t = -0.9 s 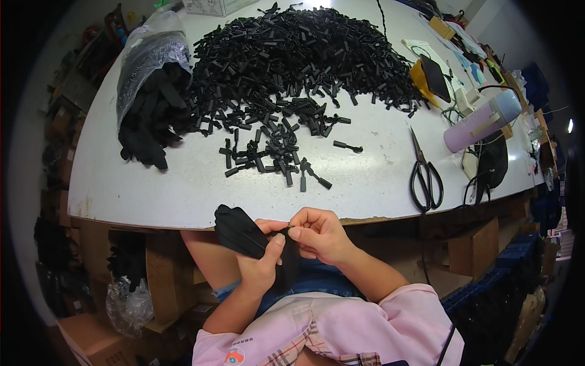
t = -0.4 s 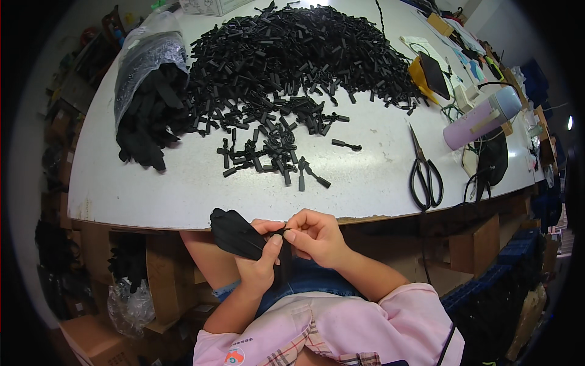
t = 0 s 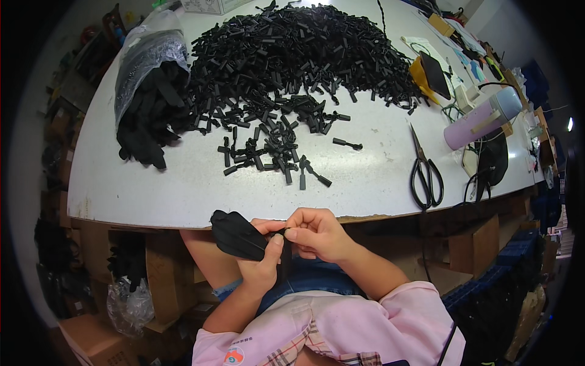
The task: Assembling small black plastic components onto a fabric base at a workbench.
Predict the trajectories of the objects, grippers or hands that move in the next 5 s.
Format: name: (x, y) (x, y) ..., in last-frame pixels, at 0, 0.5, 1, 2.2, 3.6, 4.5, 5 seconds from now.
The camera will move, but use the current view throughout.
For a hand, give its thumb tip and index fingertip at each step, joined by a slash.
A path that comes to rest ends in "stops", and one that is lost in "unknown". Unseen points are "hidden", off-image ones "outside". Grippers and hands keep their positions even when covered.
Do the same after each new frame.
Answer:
small black zipper slider: hidden hidden hidden (289, 236) (284, 224) (288, 228) (287, 233)
left hand: (279, 236)/(279, 225) (280, 237)/(278, 226) (270, 239)/(268, 236) (288, 244)/(285, 238) (288, 236)/(282, 228) stops
right hand: (291, 230)/(291, 232) (290, 237)/(287, 236) (281, 248)/(284, 241) (298, 241)/(296, 245) (298, 230)/(294, 223) (294, 234)/(295, 234) (293, 238)/(291, 238)

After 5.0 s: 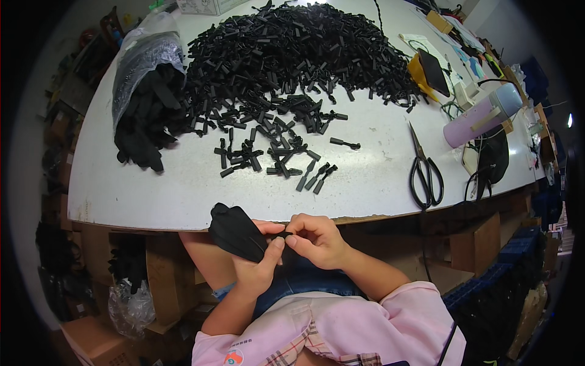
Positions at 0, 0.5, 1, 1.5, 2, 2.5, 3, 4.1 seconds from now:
bundle of black fabric strips: (243, 236) (244, 234) (246, 226) (245, 227) (242, 228) (237, 227) (210, 231) (211, 202)
left hand: (280, 239)/(276, 228) (284, 244)/(282, 230) (288, 244)/(281, 231) (287, 246)/(282, 233) (284, 242)/(281, 228) (279, 244)/(279, 230) (234, 228)/(239, 227) (207, 180)/(221, 186)
right hand: (290, 240)/(288, 239) (292, 234)/(291, 233) (292, 237)/(292, 234) (296, 243)/(296, 244) (292, 242)/(292, 245) (292, 244)/(290, 239) (270, 262)/(271, 247) (423, 76)/(440, 73)

